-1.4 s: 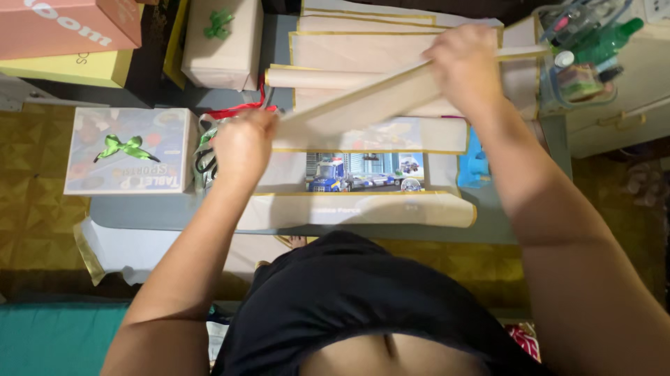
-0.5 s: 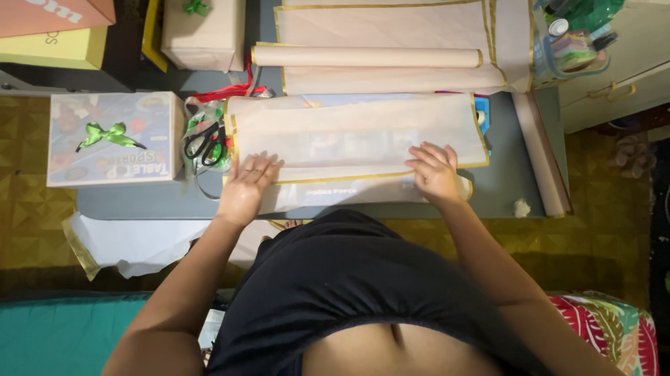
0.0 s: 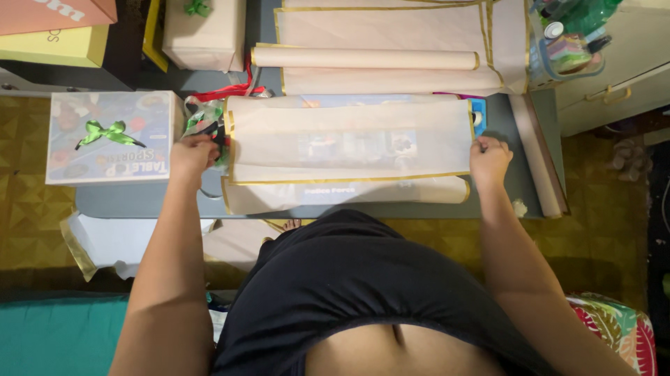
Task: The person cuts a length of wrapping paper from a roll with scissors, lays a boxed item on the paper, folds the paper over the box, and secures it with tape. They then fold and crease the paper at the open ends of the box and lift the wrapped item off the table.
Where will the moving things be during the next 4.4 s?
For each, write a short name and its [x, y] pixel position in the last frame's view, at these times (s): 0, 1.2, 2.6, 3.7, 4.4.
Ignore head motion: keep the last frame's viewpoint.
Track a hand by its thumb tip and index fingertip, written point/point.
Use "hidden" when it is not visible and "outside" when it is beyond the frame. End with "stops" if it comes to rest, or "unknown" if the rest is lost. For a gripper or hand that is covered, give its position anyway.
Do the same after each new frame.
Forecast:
black-handled scissors: [211, 129] [211, 129] [188, 120] [380, 143] [409, 142]
left hand: [213, 137]/[214, 131] [255, 153]/[246, 152] [215, 129]/[197, 131] [352, 172]/[358, 174] [331, 163]/[338, 168]
right hand: [472, 136]/[479, 130] [352, 191]/[355, 157] [366, 167]/[364, 156] [384, 161]/[391, 148] [416, 150]/[427, 137]

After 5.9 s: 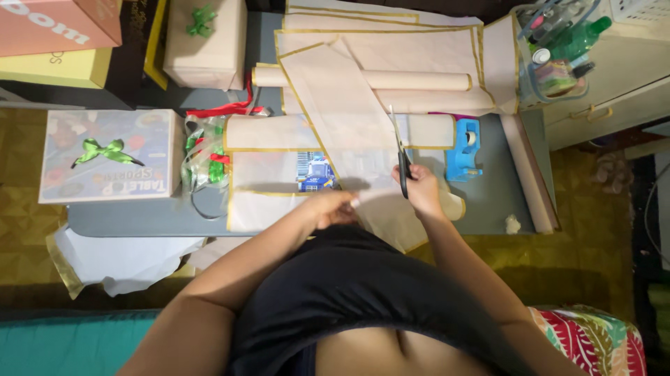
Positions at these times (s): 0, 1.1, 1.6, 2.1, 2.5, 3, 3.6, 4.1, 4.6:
pale pink gold-edged wrapping paper sheet: [356, 141] [338, 127] [339, 133] [339, 136] [340, 137] [341, 138] [340, 138] [341, 136] [343, 142]
black-handled scissors: [401, 157] [398, 205] [406, 233] [389, 229] [386, 224] [387, 225] [388, 226] [386, 220] [383, 220]
left hand: [358, 193]/[356, 200] [333, 210]/[323, 202] [356, 202]/[353, 202] [364, 205]/[362, 202] [362, 205]/[363, 205] [363, 204]/[364, 204] [368, 203]/[368, 202] [367, 200]/[366, 200] [370, 206]/[369, 205]
right hand: [391, 168]/[395, 165] [414, 223]/[397, 223] [422, 254]/[401, 252] [401, 247]/[384, 251] [397, 239]/[381, 249] [397, 239]/[386, 252] [395, 243]/[389, 255] [391, 232]/[385, 245] [389, 227]/[383, 244]

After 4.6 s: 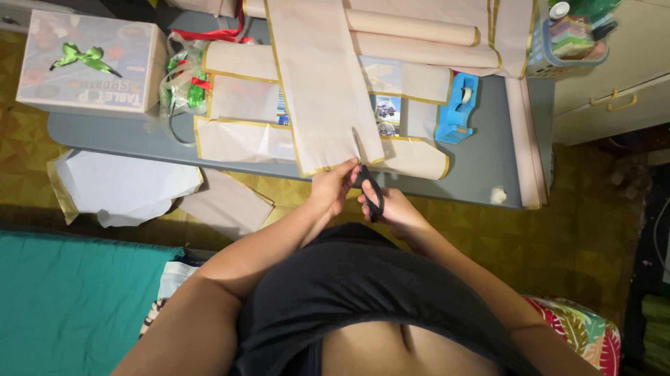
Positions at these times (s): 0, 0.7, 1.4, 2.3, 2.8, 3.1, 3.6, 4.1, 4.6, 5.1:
pale pink gold-edged wrapping paper sheet: [319, 71] [319, 68] [322, 70] [326, 70] [326, 69] [330, 70] [326, 69] [322, 68] [320, 69] [325, 99]
black-handled scissors: [363, 175] [365, 163] [362, 152] [363, 147] [364, 143] [364, 138] [362, 130] [359, 123] [361, 121] [374, 133]
left hand: [354, 161]/[354, 160] [355, 165]/[354, 168] [357, 167]/[356, 174] [360, 169]/[358, 178] [360, 171]/[359, 178] [361, 171]/[359, 177] [363, 171]/[360, 173] [363, 173]/[359, 172] [362, 173]/[358, 174] [280, 129]/[309, 142]
right hand: [368, 181]/[362, 201] [363, 172]/[358, 188] [360, 162]/[357, 183] [362, 155]/[359, 177] [361, 152]/[360, 174] [360, 146]/[360, 166] [361, 137]/[359, 151] [358, 128]/[353, 146] [363, 126]/[358, 138] [390, 144]/[368, 155]

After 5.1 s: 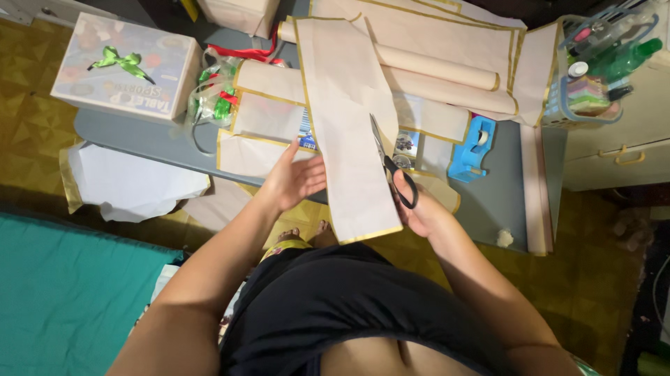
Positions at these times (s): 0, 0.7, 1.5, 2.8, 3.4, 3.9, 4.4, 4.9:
pale pink gold-edged wrapping paper sheet: [345, 125] [356, 126] [359, 131] [358, 132] [359, 133] [360, 137] [362, 139] [363, 142]
black-handled scissors: [388, 163] [381, 177] [380, 177] [382, 173] [383, 167] [383, 164] [385, 157] [387, 154]
left hand: [297, 148]/[323, 162] [346, 152]/[344, 126] [350, 159]/[347, 133] [351, 166]/[351, 145] [352, 169]/[352, 149] [353, 173]/[353, 156] [353, 176]/[353, 157] [354, 182]/[355, 159]
right hand: [404, 176]/[380, 183] [385, 188]/[378, 209] [381, 190]/[370, 203] [383, 186]/[373, 196] [383, 178]/[371, 191] [383, 175]/[371, 187] [383, 168]/[373, 182] [385, 163]/[376, 177]

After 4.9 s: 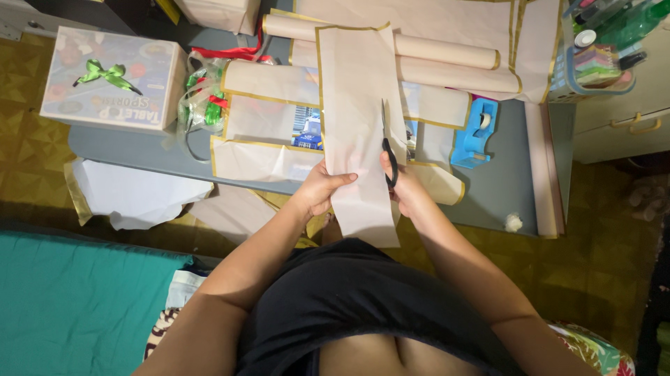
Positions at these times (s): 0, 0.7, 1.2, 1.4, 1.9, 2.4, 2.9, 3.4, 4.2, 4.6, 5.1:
pale pink gold-edged wrapping paper sheet: [360, 136] [361, 142] [362, 143] [365, 145] [363, 150] [351, 134] [365, 120] [370, 120] [371, 134] [370, 147] [369, 151]
black-handled scissors: [386, 145] [390, 138] [391, 134] [394, 131] [395, 133] [398, 142] [404, 141] [407, 133] stops
left hand: [354, 178]/[353, 153] [355, 185]/[354, 159] [355, 188]/[355, 163] [356, 191]/[356, 165] [357, 196]/[358, 172] [327, 84]/[349, 88] [353, 103]/[358, 68] [356, 105]/[362, 71] [358, 122]/[366, 89] [357, 136]/[368, 103] [357, 143]/[366, 116]
right hand: [386, 155]/[377, 169] [386, 147]/[381, 164] [388, 142]/[384, 159] [390, 139]/[385, 161] [389, 144]/[390, 163] [399, 163]/[391, 170] [397, 162]/[391, 168] [399, 154]/[394, 157] stops

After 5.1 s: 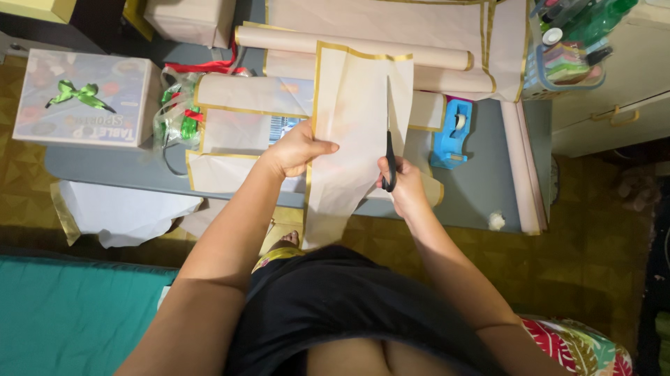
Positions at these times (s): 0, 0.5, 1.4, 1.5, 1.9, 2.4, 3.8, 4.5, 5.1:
pale pink gold-edged wrapping paper sheet: [349, 157] [349, 156] [326, 156] [320, 155] [324, 155] [343, 156] [314, 139] [317, 133] [319, 135]
black-handled scissors: [389, 138] [388, 132] [406, 121] [414, 126] [413, 128] [514, 149] [475, 159] stops
narrow pale pink paper strip: hidden [401, 119] [388, 159] [389, 159] [394, 160] [482, 168] [479, 186] stops
left hand: [335, 150]/[343, 123] [336, 153]/[346, 131] [314, 141]/[314, 130] [309, 138]/[309, 127] [313, 142]/[314, 130] [331, 151]/[334, 143] [245, 106]/[240, 104] [243, 147]/[239, 143] [235, 146]/[230, 145]
right hand: [382, 159]/[379, 164] [380, 151]/[377, 157] [388, 142]/[398, 149] [390, 149]/[413, 154] [395, 154]/[411, 153] [483, 167]/[502, 171] [381, 161]/[385, 153] [349, 167]/[349, 151] [349, 180]/[354, 158]

